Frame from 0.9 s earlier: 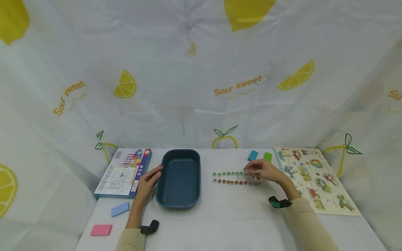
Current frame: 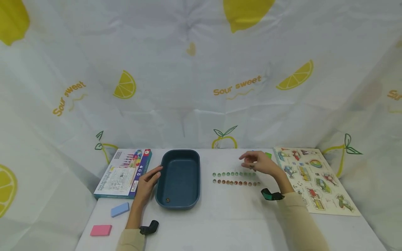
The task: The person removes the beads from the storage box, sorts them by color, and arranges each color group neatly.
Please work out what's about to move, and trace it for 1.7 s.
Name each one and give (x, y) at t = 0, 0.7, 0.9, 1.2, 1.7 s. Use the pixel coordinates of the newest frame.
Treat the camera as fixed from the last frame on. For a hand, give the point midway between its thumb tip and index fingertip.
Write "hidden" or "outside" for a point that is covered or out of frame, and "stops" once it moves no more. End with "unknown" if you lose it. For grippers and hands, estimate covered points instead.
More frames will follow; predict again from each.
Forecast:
amber glass bead: (168, 200) (168, 200) (168, 200) (182, 190) (206, 172)
right hand: (245, 164) (170, 194) (171, 200) (172, 201) (205, 175)

